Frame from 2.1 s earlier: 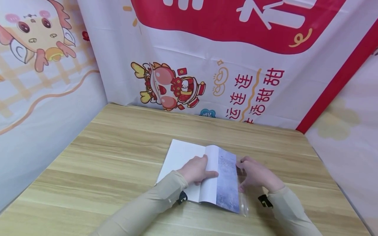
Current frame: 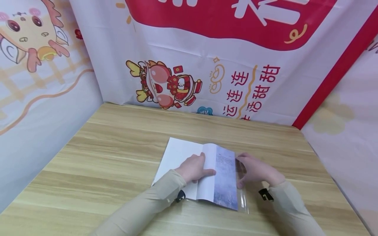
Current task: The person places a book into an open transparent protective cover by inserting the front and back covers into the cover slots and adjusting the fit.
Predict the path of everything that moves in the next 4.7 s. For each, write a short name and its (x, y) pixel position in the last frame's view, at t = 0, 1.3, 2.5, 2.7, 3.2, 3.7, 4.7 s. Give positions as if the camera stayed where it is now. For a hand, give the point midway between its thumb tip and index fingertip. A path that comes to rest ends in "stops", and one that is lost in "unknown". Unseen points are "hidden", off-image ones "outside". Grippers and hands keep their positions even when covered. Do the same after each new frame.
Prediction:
transparent plastic book cover: (238, 182) (236, 181) (236, 181) (237, 181) (234, 180) (232, 180) (229, 180)

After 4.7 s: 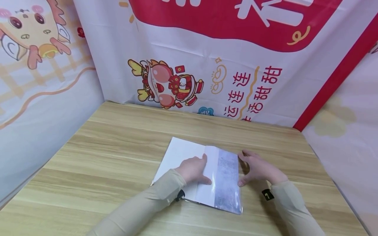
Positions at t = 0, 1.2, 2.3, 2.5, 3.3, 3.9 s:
right hand: (235, 168) (234, 159) (237, 156) (237, 156) (231, 156) (231, 159)

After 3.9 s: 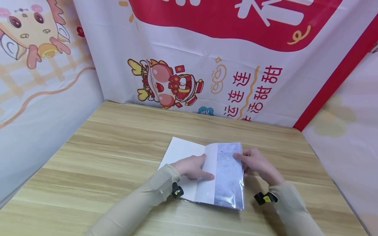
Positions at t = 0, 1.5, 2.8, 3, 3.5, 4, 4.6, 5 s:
lavender paperback book: (202, 172) (204, 168) (195, 169) (194, 169) (193, 169) stops
transparent plastic book cover: (226, 175) (223, 167) (214, 169) (213, 169) (211, 169) (205, 169) (200, 170) (199, 170)
left hand: (206, 165) (218, 157) (222, 171) (221, 171) (215, 169) (210, 166) (200, 161) (196, 160)
right hand: (231, 159) (232, 156) (221, 162) (221, 163) (217, 162) (216, 162) (215, 164) (215, 166)

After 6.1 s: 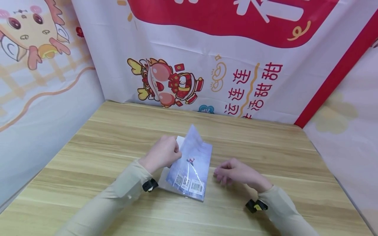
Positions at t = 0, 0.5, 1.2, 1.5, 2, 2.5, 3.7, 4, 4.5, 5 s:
lavender paperback book: (188, 165) (189, 165) (193, 167) stops
left hand: (174, 156) (172, 159) (175, 163) (175, 164) (174, 168) (174, 171) (177, 163) stops
right hand: (212, 174) (212, 174) (212, 174) (213, 175) (215, 173) (216, 170) (218, 157) (219, 156) stops

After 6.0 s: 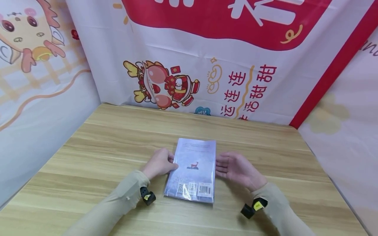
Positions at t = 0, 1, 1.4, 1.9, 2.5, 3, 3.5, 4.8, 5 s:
lavender paperback book: (193, 169) (200, 165) (202, 161) (203, 157) (204, 156) (207, 159) (205, 160) (205, 161) (207, 159)
transparent plastic book cover: (193, 169) (200, 165) (202, 161) (203, 157) (204, 156) (207, 159) (205, 160) (205, 161) (207, 159)
left hand: (175, 166) (181, 158) (179, 149) (186, 149) (186, 149) (189, 150) (188, 150) (184, 142) (188, 145)
right hand: (214, 156) (212, 157) (214, 154) (216, 150) (217, 150) (219, 146) stops

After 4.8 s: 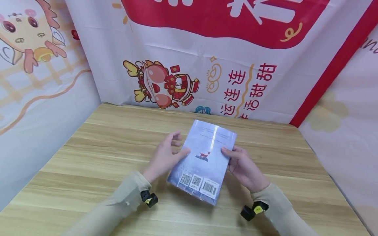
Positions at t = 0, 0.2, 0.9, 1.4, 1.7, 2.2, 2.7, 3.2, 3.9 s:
lavender paperback book: (204, 160) (206, 158) (205, 142) (205, 142) (204, 143) (205, 142) (203, 142) (203, 143) (205, 138)
transparent plastic book cover: (204, 160) (206, 158) (205, 142) (205, 142) (204, 143) (205, 142) (203, 142) (203, 143) (205, 138)
left hand: (184, 141) (188, 144) (203, 166) (202, 166) (201, 166) (197, 162) (196, 156) (195, 155) (190, 144)

